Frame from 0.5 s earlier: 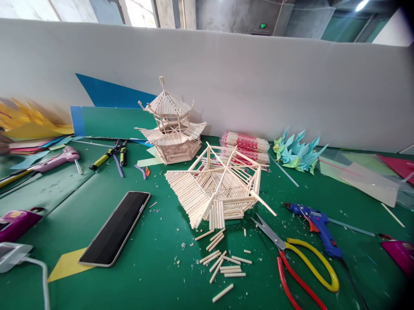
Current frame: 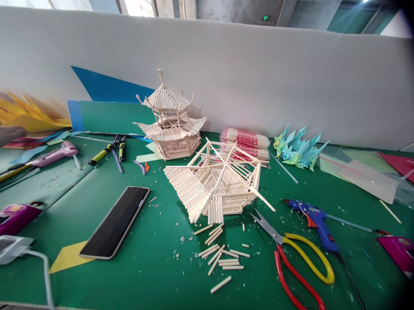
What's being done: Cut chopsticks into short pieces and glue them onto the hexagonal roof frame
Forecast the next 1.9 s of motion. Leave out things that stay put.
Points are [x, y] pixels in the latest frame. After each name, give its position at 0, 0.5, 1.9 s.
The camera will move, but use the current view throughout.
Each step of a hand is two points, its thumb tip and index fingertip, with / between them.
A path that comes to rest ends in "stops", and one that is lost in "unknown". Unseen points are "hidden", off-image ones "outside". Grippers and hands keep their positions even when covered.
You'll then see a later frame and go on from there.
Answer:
scissors with red and yellow handles: [285, 245] [285, 245] [279, 290]

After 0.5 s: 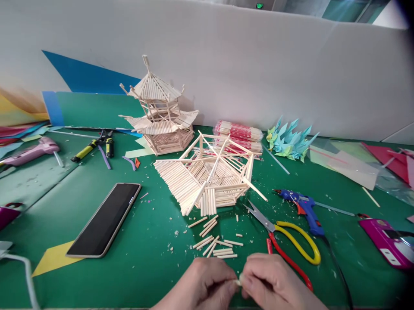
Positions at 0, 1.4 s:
scissors with red and yellow handles: [278, 232] [271, 276]

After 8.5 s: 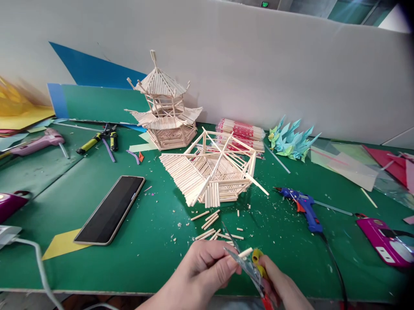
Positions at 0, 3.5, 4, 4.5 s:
scissors with red and yellow handles: [256, 277] [274, 229] stops
short wooden chopstick piece: [244, 254] hidden [214, 242] [216, 246]

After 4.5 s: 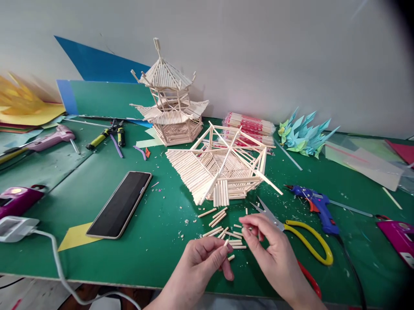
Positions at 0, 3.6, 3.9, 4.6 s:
scissors with red and yellow handles: [286, 229] [297, 242] stops
short wooden chopstick piece: [225, 245] [243, 258] [243, 266] [235, 247]
left hand: [232, 241]/[236, 261] [246, 262]/[251, 278] [244, 271]/[249, 290] [240, 250]/[237, 258]
right hand: [249, 230]/[244, 224] [294, 265]/[294, 246] [246, 264]/[240, 269] [237, 237]/[235, 250]

